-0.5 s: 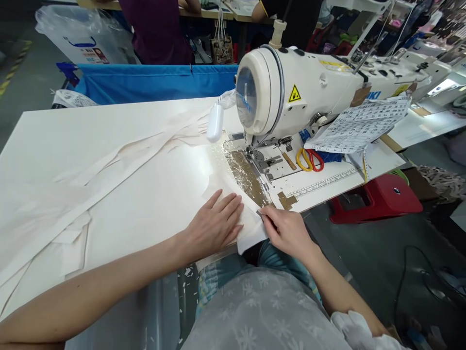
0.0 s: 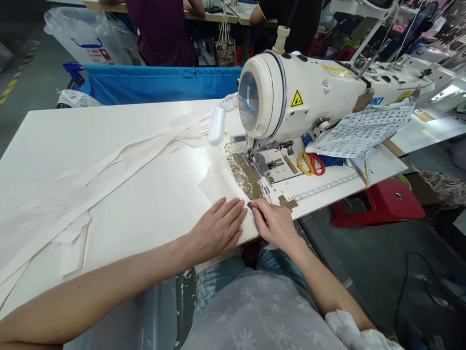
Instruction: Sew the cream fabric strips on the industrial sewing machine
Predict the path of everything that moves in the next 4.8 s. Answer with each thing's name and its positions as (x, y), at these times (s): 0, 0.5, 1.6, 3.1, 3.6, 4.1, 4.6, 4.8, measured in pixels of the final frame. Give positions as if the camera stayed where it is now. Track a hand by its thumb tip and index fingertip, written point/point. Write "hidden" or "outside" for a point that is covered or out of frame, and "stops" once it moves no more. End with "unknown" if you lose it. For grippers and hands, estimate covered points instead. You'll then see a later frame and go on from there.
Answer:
cream fabric piece: (229, 196) (231, 193) (229, 191) (228, 189) (229, 189) (230, 186) (232, 188) (229, 181)
small flat metal tool: (250, 205) (258, 213) (262, 215) (255, 208) (262, 215) (257, 209) (267, 221) (257, 211)
right hand: (255, 209)/(250, 207) (264, 216)/(260, 218) (266, 218)/(263, 221) (260, 211)/(254, 211) (268, 219)/(264, 220) (262, 212)/(258, 212) (272, 224)/(267, 224) (264, 216)/(259, 218)

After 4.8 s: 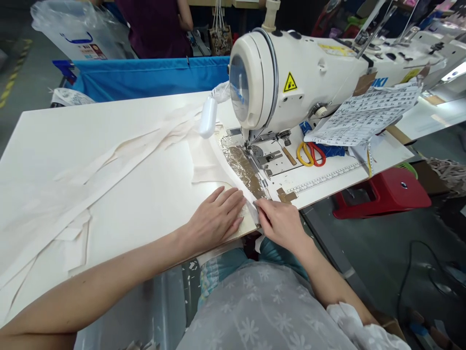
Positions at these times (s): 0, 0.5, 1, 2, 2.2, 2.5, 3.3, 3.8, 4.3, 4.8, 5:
cream fabric piece: (226, 175) (222, 173) (225, 173) (230, 175) (231, 174) (231, 175) (232, 175) (234, 177) (231, 178) (234, 182) (232, 182)
small flat metal tool: (256, 204) (246, 194) (257, 201) (257, 206) (256, 204) (256, 202) (256, 202) (263, 210) (253, 200) (267, 214) (257, 201)
left hand: (243, 217)/(247, 202) (241, 218)/(246, 202) (243, 222)/(249, 205) (246, 223)/(252, 208) (246, 226)/(252, 209) (246, 225)/(252, 209) (247, 224)/(253, 208) (247, 224)/(254, 208) (245, 222)/(251, 206) (245, 221)/(251, 207) (242, 215)/(249, 200)
right hand: (262, 209)/(258, 211) (249, 195)/(244, 194) (263, 202)/(259, 202) (261, 208)/(257, 210) (263, 208)/(257, 206) (261, 207)/(257, 208) (261, 205)/(257, 204) (268, 211)/(265, 213) (259, 203)/(254, 203) (273, 216)/(268, 216) (263, 206)/(259, 206)

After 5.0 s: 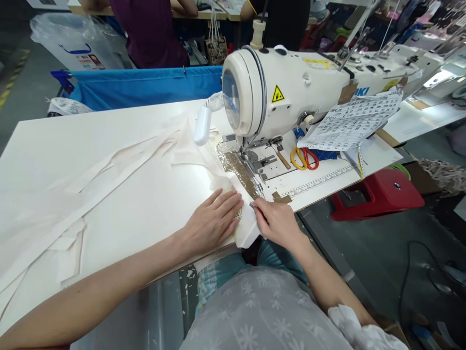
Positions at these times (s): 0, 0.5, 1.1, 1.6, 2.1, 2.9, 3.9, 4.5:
small flat metal tool: (253, 205) (247, 199) (250, 201) (247, 199) (253, 203) (253, 204) (260, 210) (244, 195)
left hand: (238, 219)/(244, 204) (240, 222)/(245, 206) (235, 220)/(245, 205) (240, 221)/(246, 206) (239, 223)/(246, 209) (229, 215)/(243, 202) (237, 221)/(244, 206) (235, 219)/(242, 203)
right hand: (258, 210)/(254, 210) (250, 202)/(248, 202) (253, 205)/(251, 205) (251, 203)/(248, 203) (259, 205)/(254, 206) (259, 210)/(256, 211) (265, 215)/(263, 217) (247, 196)/(243, 196)

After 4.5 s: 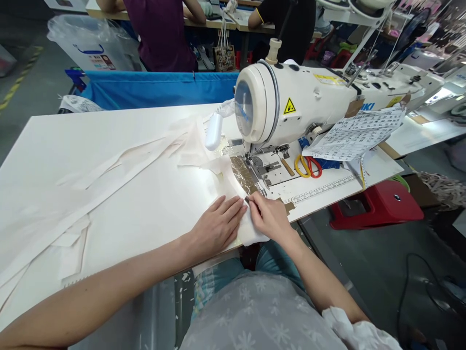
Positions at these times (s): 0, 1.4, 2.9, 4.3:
small flat metal tool: (248, 199) (259, 213) (250, 205) (266, 223)
right hand: (251, 201)/(247, 201) (266, 218)/(262, 219) (255, 208)/(251, 207) (271, 226)/(268, 229)

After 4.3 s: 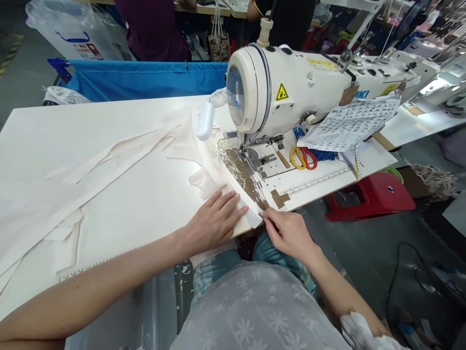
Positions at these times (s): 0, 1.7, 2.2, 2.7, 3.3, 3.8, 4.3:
cream fabric piece: (221, 181) (220, 184) (241, 227) (266, 279) (218, 260) (209, 265) hidden
small flat metal tool: (261, 215) (275, 205) hidden hidden hidden (254, 248) hidden
cream fabric piece: hidden hidden hidden hidden (122, 162) (122, 162) (164, 173)
left hand: (235, 220)/(245, 208) (211, 162)/(199, 161) unknown
right hand: (266, 217)/(263, 220) (272, 207)/(270, 209) unknown

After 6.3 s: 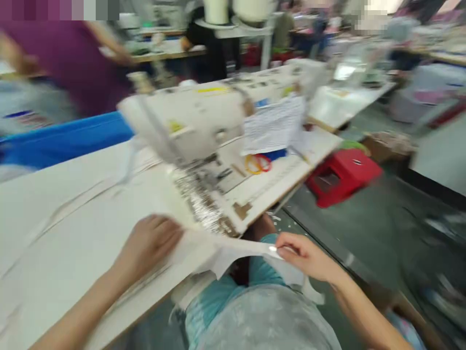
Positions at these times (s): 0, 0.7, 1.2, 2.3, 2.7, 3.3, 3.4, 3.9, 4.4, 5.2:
small flat metal tool: hidden (212, 225) (171, 212) (174, 217) (180, 222) (194, 228) (192, 227) (208, 238) (190, 227) (190, 226)
cream fabric piece: (211, 249) (203, 238) (206, 243) (203, 247) (202, 249) (202, 245) (202, 245) (203, 241) (193, 235) (194, 235)
left hand: (190, 223)/(189, 221) (174, 243)/(175, 223) (174, 244)/(173, 223) (175, 244)/(174, 222) (175, 245)/(175, 224) (182, 255)/(188, 233) stops
right hand: (276, 250)/(278, 258) (212, 230)/(216, 229) (173, 215)/(173, 212) (177, 219)/(176, 218) (185, 225)/(184, 228) (196, 232)/(196, 232) (196, 230)/(195, 230) (212, 239)/(211, 244) (194, 228)/(192, 229) (193, 228)/(192, 228)

